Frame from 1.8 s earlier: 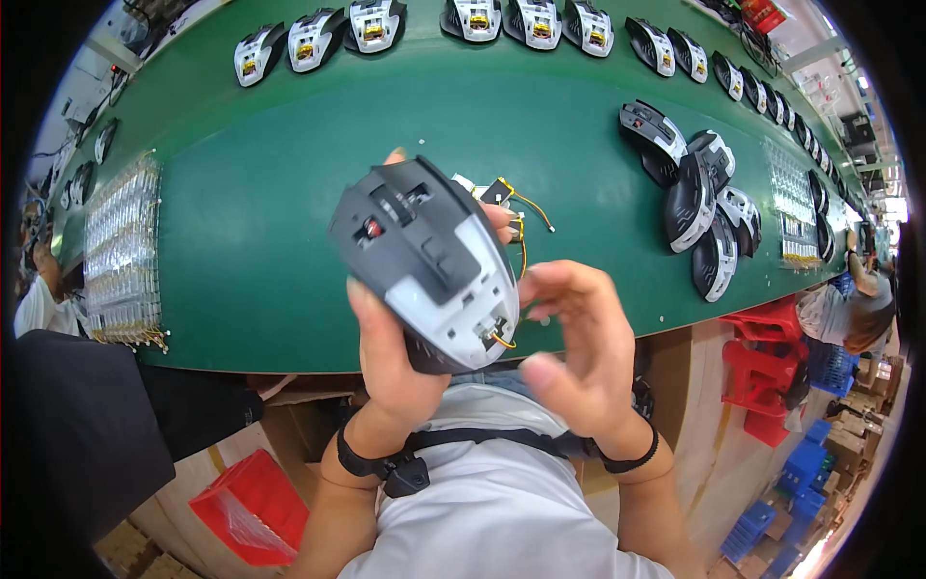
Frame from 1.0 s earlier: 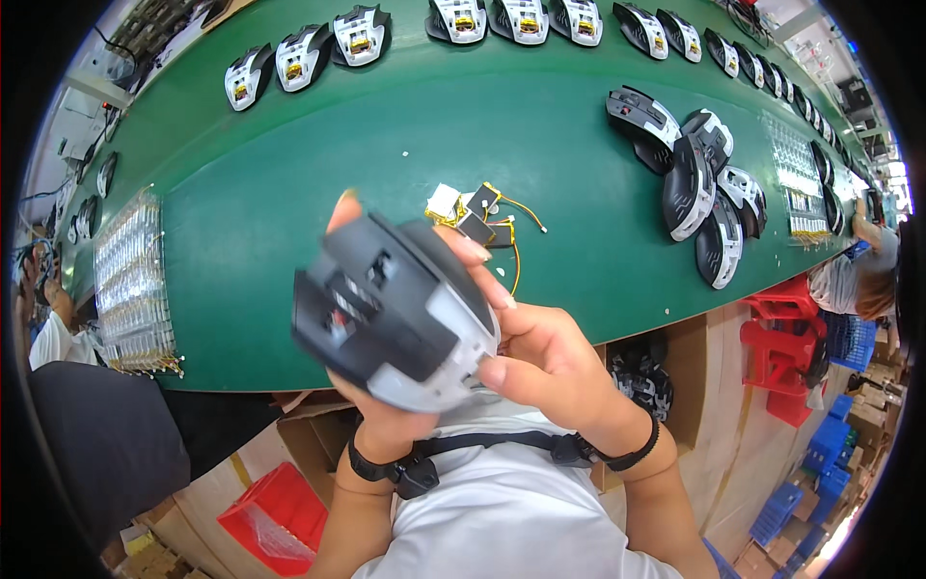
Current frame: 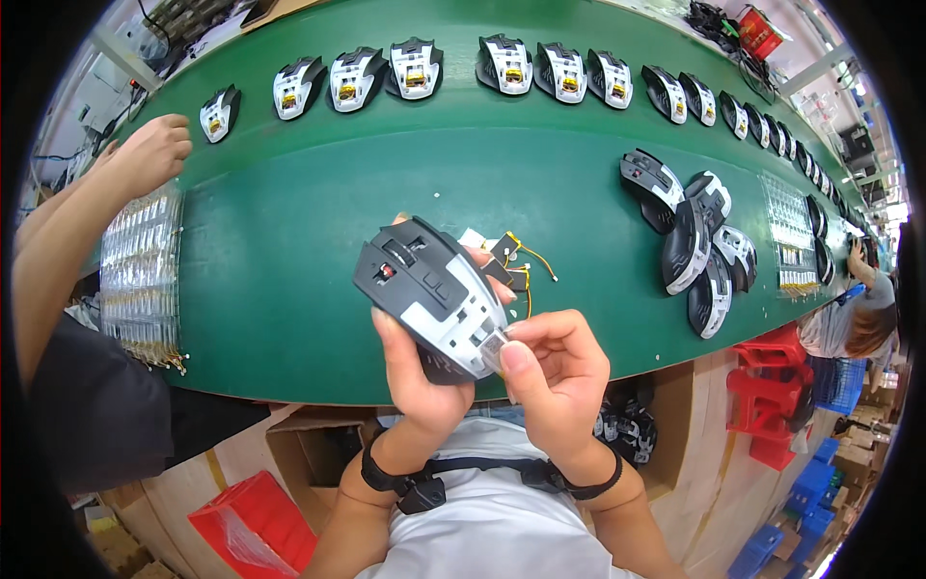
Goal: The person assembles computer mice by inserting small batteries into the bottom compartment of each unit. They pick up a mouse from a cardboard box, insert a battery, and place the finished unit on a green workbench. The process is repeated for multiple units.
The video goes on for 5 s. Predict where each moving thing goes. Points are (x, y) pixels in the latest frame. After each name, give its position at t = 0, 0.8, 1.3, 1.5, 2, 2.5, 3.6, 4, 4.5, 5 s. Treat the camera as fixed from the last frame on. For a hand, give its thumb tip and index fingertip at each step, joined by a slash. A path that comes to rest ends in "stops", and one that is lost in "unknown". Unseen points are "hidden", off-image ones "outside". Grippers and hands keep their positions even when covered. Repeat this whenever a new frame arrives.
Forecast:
black and silver computer mouse: (431, 298) (417, 291) (452, 304) (468, 305) (457, 288) (427, 285) (440, 277) (341, 202) (300, 86) (330, 72)
black and silver computer mouse: (651, 182) (651, 182) (651, 182) (651, 182) (651, 182) (651, 182) (651, 182) (651, 182) (651, 182) (666, 198)
small silver battery with wires: (495, 349) (473, 365) (485, 369) (500, 352) (489, 328) (471, 314) (484, 311) (363, 232) (298, 96) (324, 84)
left hand: (361, 311)/(409, 221) (338, 283)/(411, 200) (392, 274)/(477, 236) (406, 275)/(496, 252) (386, 256)/(479, 230) (352, 283)/(440, 230) (365, 257)/(453, 221) (281, 159)/(364, 139) (294, 78)/(277, 79) (654, 206)/(662, 153)
right hand: (506, 349)/(519, 329) (467, 379)/(484, 349) (487, 383)/(507, 360) (494, 367)/(519, 351) (518, 361)/(525, 348) (480, 357)/(490, 332) (514, 371)/(498, 340) (538, 363)/(533, 331) (612, 361)/(610, 354) (607, 334)/(609, 329)

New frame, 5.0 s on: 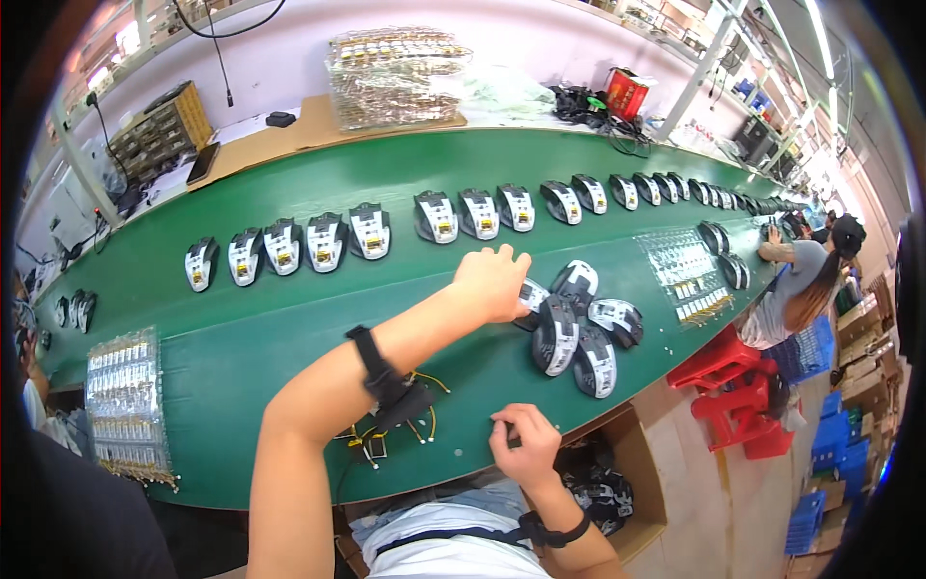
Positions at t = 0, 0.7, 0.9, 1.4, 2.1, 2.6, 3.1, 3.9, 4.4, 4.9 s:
black and silver computer mouse: (527, 301) (418, 306) (411, 279) (348, 411) (363, 416) (363, 430) (364, 426) (358, 419) (366, 414) (365, 413)
small silver battery with wires: hidden hidden hidden (411, 377) hidden hidden hidden (472, 443) (408, 428) (409, 436)
left hand: (519, 311)/(518, 265) (456, 313)/(412, 273) (438, 300)/(408, 254) (307, 380)/(347, 351) (341, 429)/(375, 376) (308, 408)/(361, 369) (317, 402)/(372, 378) (298, 402)/(352, 354) (305, 401)/(349, 358) (311, 396)/(362, 361)
right hand: (502, 423)/(501, 419) (495, 420)/(494, 405) (467, 394)/(450, 380) (443, 392)/(443, 386) (437, 446)/(440, 443) (425, 473)/(413, 456) (425, 467)/(414, 459) (452, 458)/(443, 423) (398, 436)/(395, 400) (419, 457)/(405, 429)

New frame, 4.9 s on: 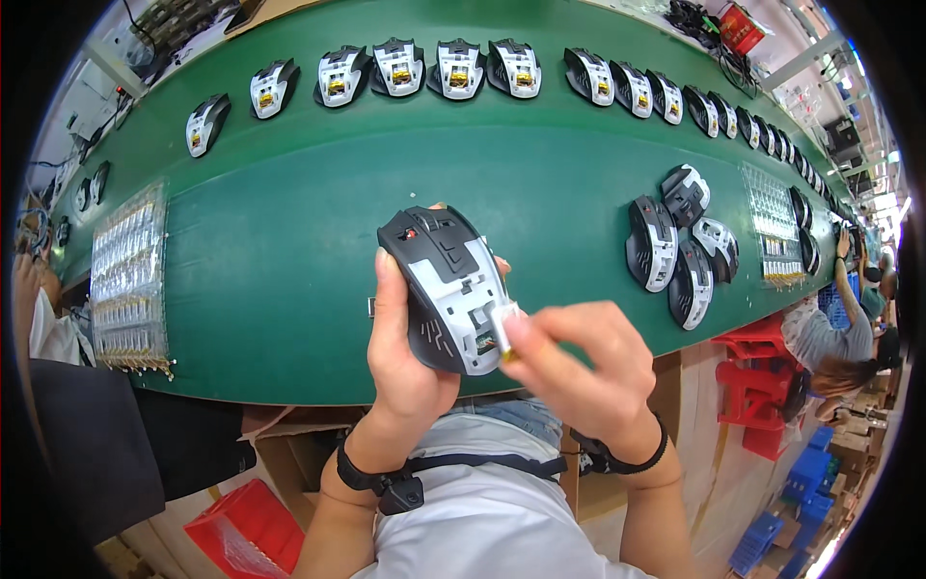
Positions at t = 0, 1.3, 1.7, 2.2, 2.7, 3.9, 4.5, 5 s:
black and silver computer mouse: (444, 288) (432, 286) (414, 287) (430, 303) (450, 312) (438, 316) (275, 103) (306, 72)
small silver battery with wires: (505, 330) (478, 320) (453, 309) (478, 335) (494, 345) (493, 365) (287, 116) (293, 105)
left hand: (365, 255)/(450, 211) (346, 267)/(415, 210) (331, 277)/(407, 220) (353, 277)/(438, 230) (376, 277)/(456, 236) (346, 324)/(416, 214) (264, 82)/(260, 91) (309, 86)/(289, 58)
right hand: (506, 361)/(509, 321) (509, 342)/(517, 324) (478, 362)/(462, 331) (505, 371)/(483, 357) (518, 375)/(497, 366) (491, 370)/(474, 355) (642, 335)/(637, 320) (674, 326)/(689, 306)

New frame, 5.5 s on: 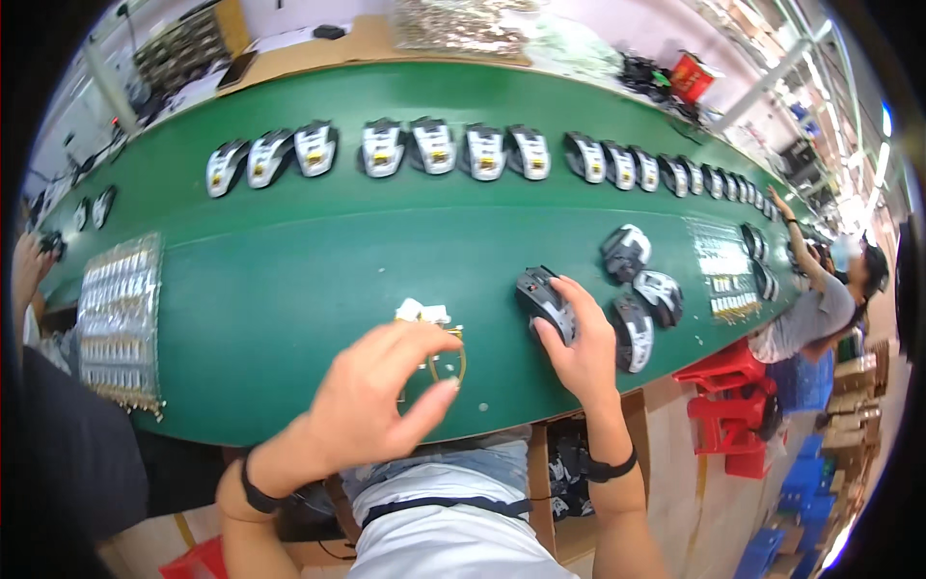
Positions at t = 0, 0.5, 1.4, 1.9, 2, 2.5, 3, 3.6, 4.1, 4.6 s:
black and silver computer mouse: (547, 304) (308, 419) (336, 379) (351, 352) (350, 351) (349, 372) (356, 382) (374, 373) (332, 408) (352, 423)
small silver battery with wires: hidden hidden hidden (451, 347) (447, 370) hidden hidden hidden hidden hidden
left hand: (439, 392)/(447, 347) (297, 441)/(326, 359) (315, 381)/(354, 322) (321, 350)/(376, 288) (316, 348)/(373, 289) (290, 358)/(369, 294) (275, 337)/(362, 301) (294, 340)/(380, 296) (276, 462)/(304, 299) (299, 472)/(324, 306)
right hand: (540, 328)/(558, 285) (482, 373)/(478, 365) (437, 363)/(438, 356) (467, 335)/(462, 328) (467, 334)/(462, 326) (437, 415)/(435, 404) (415, 438)/(405, 421) (443, 435)/(426, 421) (411, 438)/(404, 427) (418, 455)/(420, 454)

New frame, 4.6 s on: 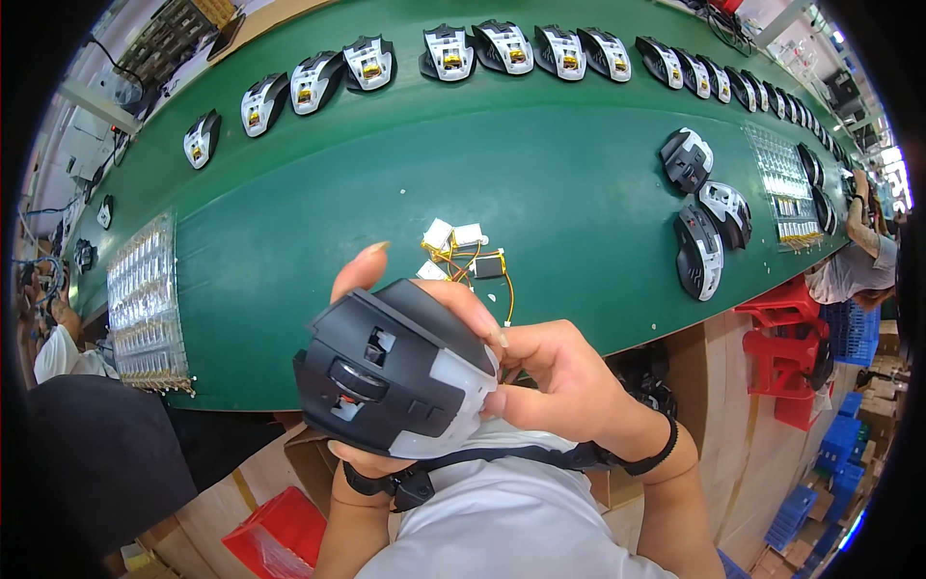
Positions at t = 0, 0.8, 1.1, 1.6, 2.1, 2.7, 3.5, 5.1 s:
black and silver computer mouse: (396, 369) (413, 313) (419, 295) (413, 294) (412, 304) (443, 309) (381, 304) (245, 155)
small silver battery with wires: hidden (560, 330) (531, 314) (481, 331) (467, 349) (489, 346) (443, 322) (276, 161)
left hand: (327, 445)/(352, 225) (303, 321)/(410, 211) (328, 281)/(420, 207) (326, 276)/(418, 210) (327, 277)/(421, 218) (354, 277)/(459, 228) (297, 306)/(374, 219) (217, 122)/(261, 129)
right hand: (480, 398)/(481, 396) (544, 354)/(540, 319) (528, 344)/(528, 286) (500, 349)/(488, 328) (501, 376)/(477, 352) (485, 367)/(512, 351) (457, 342)/(466, 330) (537, 320)/(528, 297)

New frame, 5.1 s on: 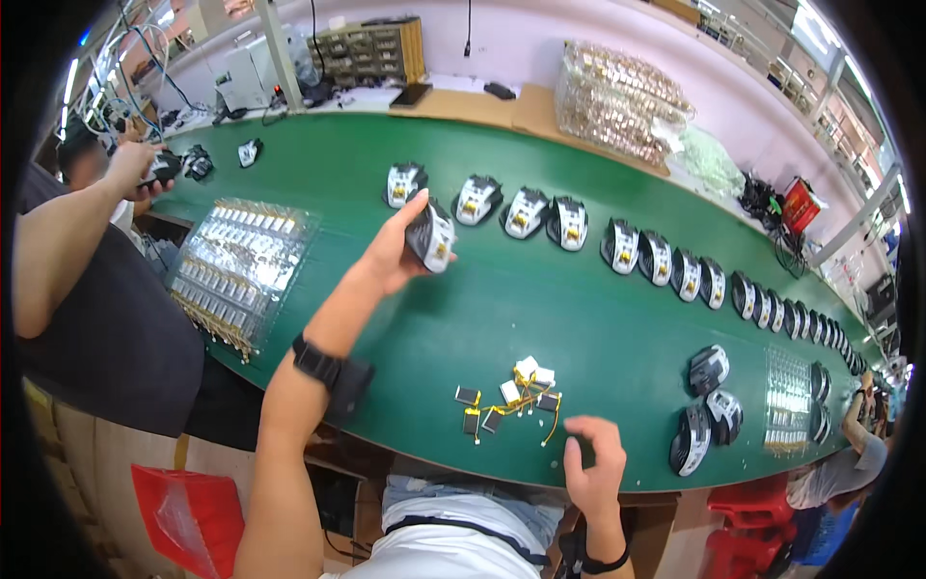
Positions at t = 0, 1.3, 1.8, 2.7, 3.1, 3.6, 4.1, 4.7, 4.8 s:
black and silver computer mouse: (430, 236) (471, 200) stops
black and silver computer mouse: (690, 440) (691, 437) (650, 408) (503, 416) (532, 412) (543, 434) (534, 403) (563, 413) (548, 409)
small silver battery with wires: (440, 250) (466, 210) stops
small silver battery with wires: hidden hidden hidden (573, 425) (577, 414) (610, 446) (617, 445) (617, 479) (619, 479)
left hand: (421, 196)/(446, 223) (677, 475)/(696, 447) (636, 432)/(655, 379) (483, 409)/(518, 390) (516, 406)/(536, 391) (543, 441)/(550, 389) (515, 380)/(549, 378) (541, 387)/(581, 372) (527, 371)/(571, 354)
right hand: (572, 444)/(575, 427) (583, 454)/(596, 438) (583, 451)/(587, 445) (568, 424)/(573, 416) (565, 438)/(572, 426) (595, 425)/(598, 423) (600, 424)/(599, 423) (591, 465)/(598, 461) (594, 464)/(600, 462)

